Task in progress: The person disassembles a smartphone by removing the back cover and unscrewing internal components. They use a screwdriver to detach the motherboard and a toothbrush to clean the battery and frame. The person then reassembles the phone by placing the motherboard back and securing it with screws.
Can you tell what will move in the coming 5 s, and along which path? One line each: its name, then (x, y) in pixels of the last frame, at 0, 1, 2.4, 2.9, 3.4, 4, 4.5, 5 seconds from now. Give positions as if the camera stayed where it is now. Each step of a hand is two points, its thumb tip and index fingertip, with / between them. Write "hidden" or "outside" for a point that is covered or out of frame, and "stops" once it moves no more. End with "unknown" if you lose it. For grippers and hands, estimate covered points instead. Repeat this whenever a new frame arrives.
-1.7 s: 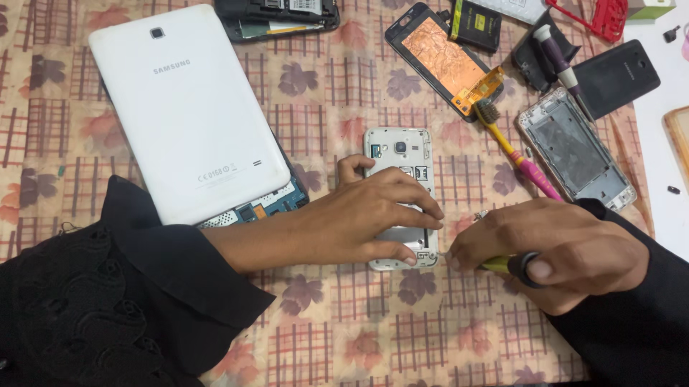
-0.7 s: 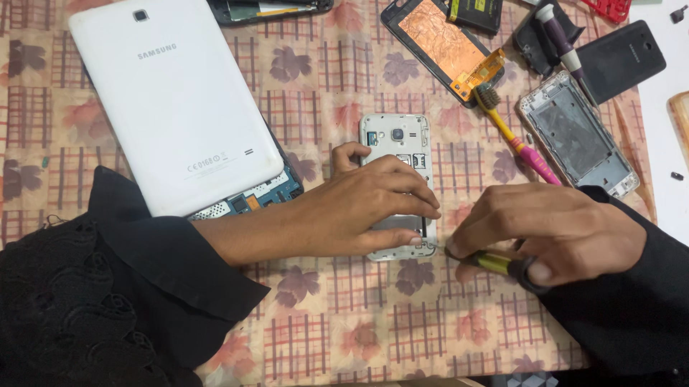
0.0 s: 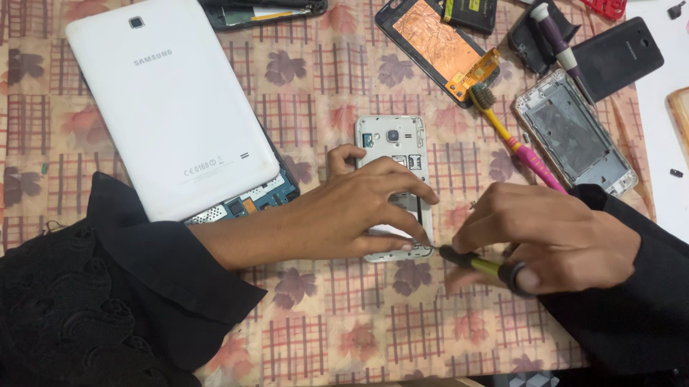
green and black screwdriver: (483, 266) (473, 269) (464, 243) (459, 247) (467, 236) (482, 182) (506, 203) (510, 244)
right hand: (478, 290)/(497, 274) (497, 277)/(453, 248) (466, 283)/(490, 240) (466, 239)/(476, 240) (446, 259)/(490, 222) (480, 210)/(493, 148) (489, 238)/(515, 177) (510, 268)/(489, 243)

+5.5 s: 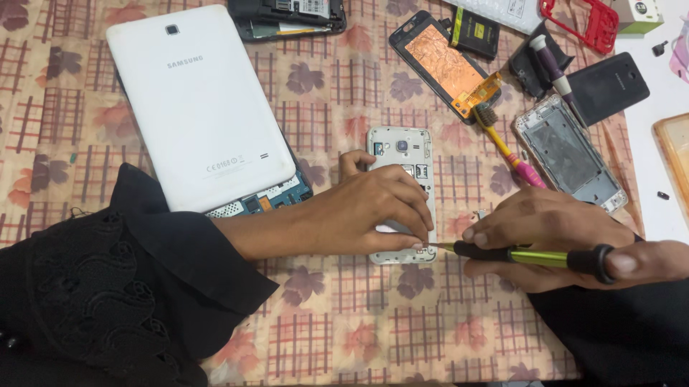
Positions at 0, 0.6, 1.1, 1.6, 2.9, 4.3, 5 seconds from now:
green and black screwdriver: (522, 256) (525, 254) (534, 260) (534, 265) (476, 308) (533, 286) (523, 297)
left hand: (413, 249)/(417, 247) (419, 242)/(421, 243) (419, 268)/(440, 224) (418, 254)/(422, 250) (410, 266)/(418, 260) (410, 279)/(412, 272) (412, 277)/(413, 269)
right hand: (587, 259)/(499, 244) (563, 260)/(482, 249) (498, 275)/(490, 258) (484, 280)/(496, 276) (521, 318)/(447, 304) (487, 281)/(501, 280) (486, 282)/(490, 281)

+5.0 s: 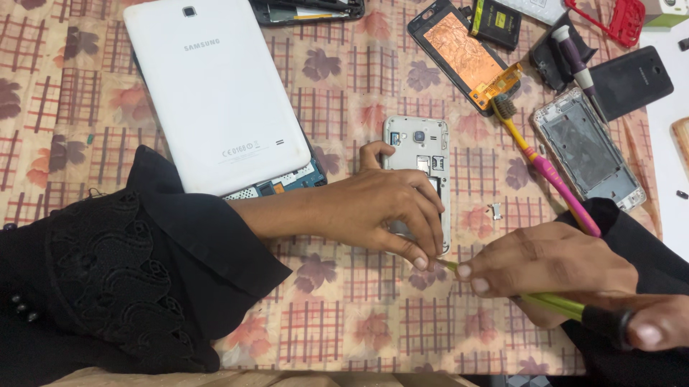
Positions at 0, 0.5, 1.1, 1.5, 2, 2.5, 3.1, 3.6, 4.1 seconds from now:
green and black screwdriver: (538, 298) (537, 289) (487, 242) (478, 258) (507, 238) (520, 235) (518, 262) (492, 262) (482, 266)
left hand: (423, 273)/(424, 266) (387, 284)/(433, 258) (375, 267)/(421, 247) (379, 264)/(421, 252) (389, 267)/(427, 261) (410, 254)/(428, 258) (401, 266)/(428, 251) (378, 273)/(435, 256) (379, 267)/(426, 256)
right hand: (500, 282)/(505, 281) (493, 274)/(504, 273) (447, 246)/(548, 230) (550, 264)/(456, 269) (481, 253)/(621, 222) (492, 245)/(614, 217) (601, 276)/(488, 266) (571, 265)/(464, 263) (551, 269)/(451, 262)

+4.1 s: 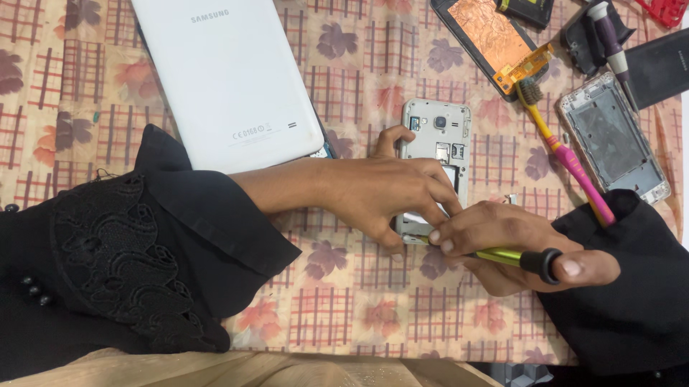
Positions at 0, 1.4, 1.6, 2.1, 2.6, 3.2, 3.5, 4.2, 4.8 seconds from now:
green and black screwdriver: (493, 255) (470, 255) (470, 224) (464, 252) (461, 262) (458, 245) (468, 243) (464, 261) (470, 241)
left hand: (388, 254)/(435, 244) (387, 248)/(457, 168) (386, 248)/(459, 171) (389, 249)/(459, 170) (385, 245)/(455, 170) (383, 249)/(455, 171) (384, 252)/(461, 178) (384, 248)/(453, 171) (386, 249)/(454, 173)
right hand: (565, 260)/(461, 250) (464, 276)/(445, 227) (440, 264)/(513, 204) (452, 265)/(446, 242) (481, 271)/(439, 249) (481, 268)/(460, 237) (441, 280)/(505, 226) (506, 273)/(448, 244) (439, 267)/(524, 223)

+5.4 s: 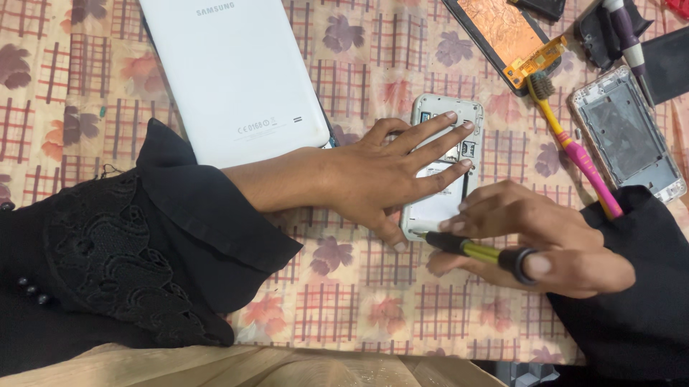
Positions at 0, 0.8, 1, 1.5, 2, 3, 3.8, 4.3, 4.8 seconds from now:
green and black screwdriver: (477, 250) (474, 259) (478, 256) (479, 264) (473, 248) (465, 284) (453, 263) (451, 253) (451, 249)
left hand: (389, 243)/(462, 165) (386, 238)/(464, 164) (390, 245)/(464, 163) (390, 244)/(463, 164) (393, 244)/(455, 118) (395, 198)/(441, 95) (393, 197)/(439, 95) (390, 198)/(436, 97) (388, 195)/(433, 99)
right hand: (457, 270)/(517, 254) (526, 281)/(461, 245) (524, 268)/(480, 252) (533, 296)/(515, 271) (478, 255)/(514, 248) (513, 320)/(452, 266) (454, 279)/(467, 268) (437, 250)/(425, 232) (429, 279)/(481, 252)

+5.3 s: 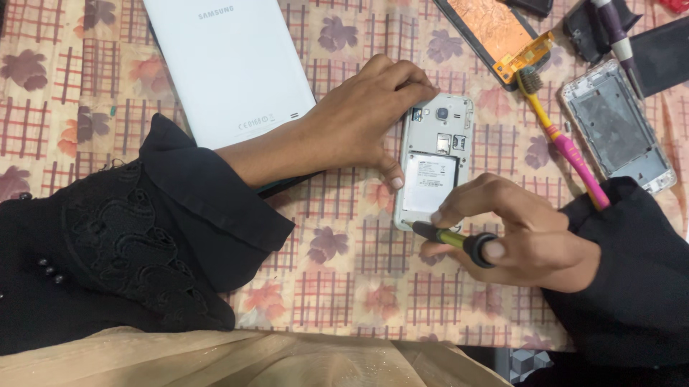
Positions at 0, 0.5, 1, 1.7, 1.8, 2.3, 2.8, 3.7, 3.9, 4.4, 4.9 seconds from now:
green and black screwdriver: (450, 238) (446, 251) (446, 228) (448, 228) (443, 233) (453, 225) (546, 143) (550, 137) (565, 128) (566, 159) (548, 165)
left hand: (388, 190)/(431, 92) (389, 193)/(430, 92) (389, 194)/(430, 94) (386, 195)/(427, 97) (385, 195)/(425, 97) (388, 195)/(427, 97) (406, 178)/(428, 99) (407, 178)/(428, 99) (412, 178)/(435, 98) (444, 182)/(450, 179) (438, 187)/(447, 183)
right hand: (426, 249)/(473, 233) (458, 263)/(422, 229) (427, 248)/(474, 215) (416, 243)/(483, 218) (421, 248)/(463, 225) (433, 245)/(493, 218) (530, 167)/(586, 101) (541, 155)/(597, 99) (536, 151)/(626, 96) (532, 170)/(659, 127) (524, 181)/(644, 142)

